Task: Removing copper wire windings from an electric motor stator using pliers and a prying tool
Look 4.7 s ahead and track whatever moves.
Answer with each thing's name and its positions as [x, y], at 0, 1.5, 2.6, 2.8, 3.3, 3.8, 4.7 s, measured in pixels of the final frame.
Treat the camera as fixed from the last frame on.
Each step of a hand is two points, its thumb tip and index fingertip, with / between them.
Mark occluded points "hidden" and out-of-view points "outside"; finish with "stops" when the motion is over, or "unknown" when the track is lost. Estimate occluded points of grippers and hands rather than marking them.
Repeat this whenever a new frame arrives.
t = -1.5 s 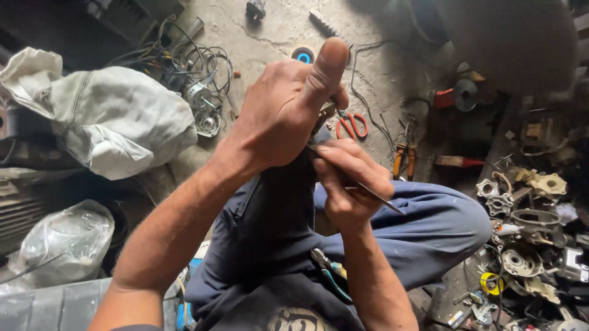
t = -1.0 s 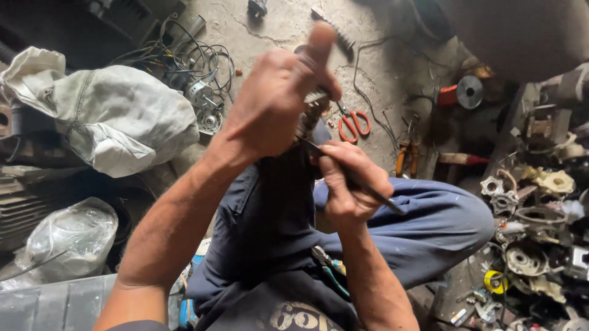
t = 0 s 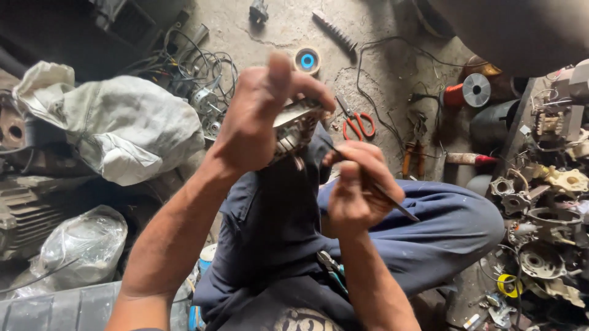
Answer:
square slotted metal motor stator: [293, 129] [288, 124] [285, 127] [288, 128] [295, 129] [309, 130] [312, 127]
thin flat metal prying blade: [371, 182] [358, 160] [355, 185] [350, 190] [338, 187] [336, 186] [364, 182]
left hand: [268, 62]/[332, 107] [208, 78]/[313, 90] [198, 73]/[309, 90] [215, 83]/[316, 99] [252, 96]/[328, 103] [285, 116]/[338, 115] [298, 60]/[339, 117]
right hand: [345, 163]/[345, 150] [336, 152]/[331, 141] [322, 167]/[324, 156] [319, 165]/[321, 156] [317, 161]/[316, 152] [308, 159]/[309, 149] [338, 170]/[341, 156]

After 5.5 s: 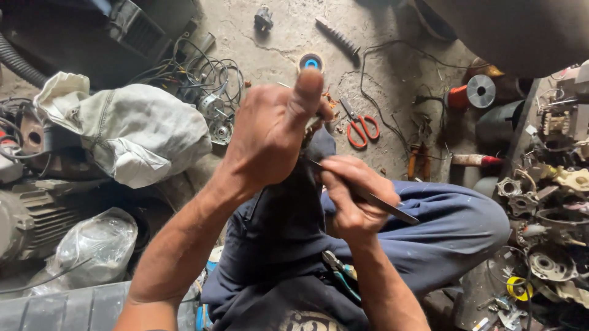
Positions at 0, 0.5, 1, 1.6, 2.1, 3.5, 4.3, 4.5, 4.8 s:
square slotted metal motor stator: [312, 129] [310, 130] [309, 132] [308, 124] [314, 121] [299, 140] [295, 136] [322, 125] [296, 122]
thin flat metal prying blade: [363, 192] [345, 191] [358, 189] [335, 178] [338, 190] [374, 194] [357, 148] [374, 150] [401, 174]
left hand: [306, 85]/[328, 128] [337, 76]/[333, 133] [322, 57]/[331, 124] [309, 67]/[332, 120] [307, 70]/[335, 115] [299, 65]/[338, 120] [236, 33]/[338, 88] [260, 95]/[321, 84] [261, 110]/[289, 105]
right hand: [325, 178]/[326, 167] [312, 166]/[311, 161] [323, 176]/[329, 167] [308, 163]/[310, 154] [302, 152]/[305, 146] [349, 174]/[339, 159] [319, 154]/[307, 139] [329, 152]/[320, 138] [424, 163]/[364, 147]

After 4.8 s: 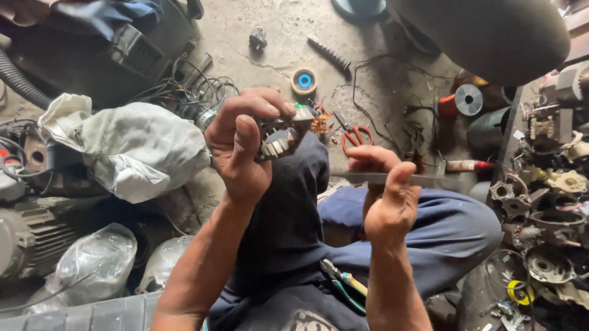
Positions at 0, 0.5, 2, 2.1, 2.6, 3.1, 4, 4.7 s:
square slotted metal motor stator: [281, 133] [281, 135] [274, 131] [276, 135] [282, 131] [295, 130] [300, 123] [293, 131]
thin flat metal prying blade: [387, 178] [342, 186] [335, 184] [332, 185] [358, 181] [355, 175] [327, 184] [350, 194]
left hand: [247, 124]/[274, 118] [245, 120]/[259, 123] [242, 100]/[256, 111] [247, 104]/[261, 115] [257, 109]/[271, 116] [256, 119]/[312, 101] [260, 100]/[324, 104] [234, 105]/[288, 105]
right hand: [406, 167]/[351, 155] [311, 173]/[312, 156] [303, 162]/[302, 157] [302, 161]/[298, 158] [329, 174]/[331, 162] [331, 164]/[330, 150] [310, 155]/[306, 147] [323, 176]/[327, 164]

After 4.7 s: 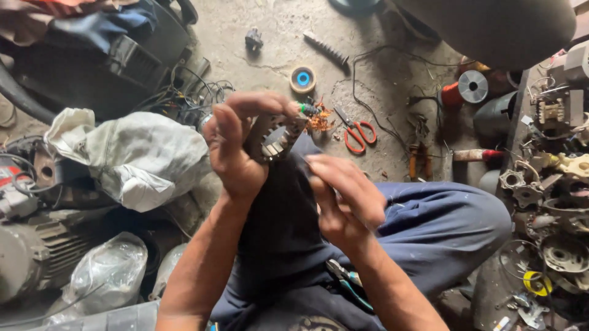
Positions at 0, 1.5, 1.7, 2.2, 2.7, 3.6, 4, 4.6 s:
square slotted metal motor stator: [276, 136] [278, 133] [277, 130] [276, 132] [278, 131] [288, 126] [290, 127] [277, 132]
thin flat metal prying blade: [341, 196] [328, 180] [334, 170] [330, 171] [326, 185] [326, 195] [323, 207] [329, 179]
left hand: [215, 114]/[271, 111] [229, 103]/[290, 106] [230, 103]/[290, 107] [230, 111]/[292, 109] [238, 104]/[296, 104] [255, 88]/[312, 111] [257, 85]/[315, 111] [213, 100]/[292, 101]
right hand: [314, 179]/[317, 166] [302, 164]/[304, 153] [306, 161]/[308, 148] [310, 157]/[312, 145] [305, 168]/[302, 158] [307, 163]/[299, 158] [303, 167]/[296, 158] [308, 171]/[307, 155]

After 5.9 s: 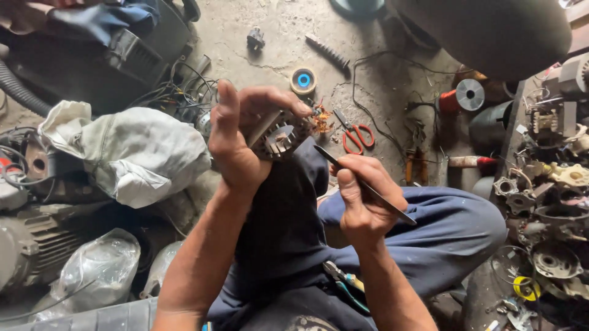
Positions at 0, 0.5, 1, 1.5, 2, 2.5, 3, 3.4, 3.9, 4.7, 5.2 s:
thin flat metal prying blade: [364, 185] [371, 191] [371, 196] [351, 184] [333, 179] [315, 200] [346, 187] [322, 203] [314, 193] [329, 195] [321, 194]
left hand: [219, 85]/[289, 104] [292, 165]/[302, 122] [298, 130]/[293, 119] [249, 105]/[281, 112] [275, 132]/[286, 137] [268, 137]/[282, 145] [240, 122]/[285, 126] [252, 112]/[299, 122] [240, 102]/[307, 125] [191, 95]/[282, 108] [191, 114]/[280, 116]
right hand: [340, 172]/[342, 160] [344, 181]/[347, 169] [348, 186]/[349, 174] [328, 176]/[328, 159] [310, 169]/[311, 154] [297, 181]/[294, 167] [316, 182]/[313, 168] [300, 179]/[297, 174] [299, 178]/[296, 169] [308, 183]/[309, 171] [296, 178]/[295, 167]

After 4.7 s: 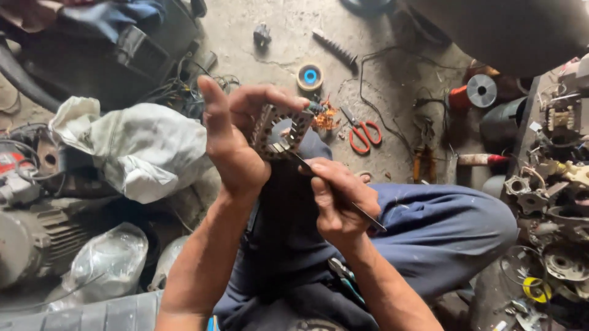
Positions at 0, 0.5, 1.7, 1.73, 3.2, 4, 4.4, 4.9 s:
thin flat metal prying blade: [336, 190] [327, 189] [332, 189] [332, 196] [329, 202] [347, 190] [350, 172] [345, 185]
left hand: [197, 88]/[289, 102] [197, 107]/[287, 109] [187, 109]/[266, 118] [187, 112]/[268, 120] [188, 137]/[272, 124] [186, 137]/[262, 129] [190, 144]/[264, 136] [180, 132]/[252, 132]
right hand: [315, 178]/[315, 166] [302, 172]/[302, 162] [307, 175]/[306, 164] [306, 174]/[305, 163] [305, 178]/[306, 163] [317, 178]/[317, 165] [330, 166]/[321, 155] [314, 180]/[310, 165]

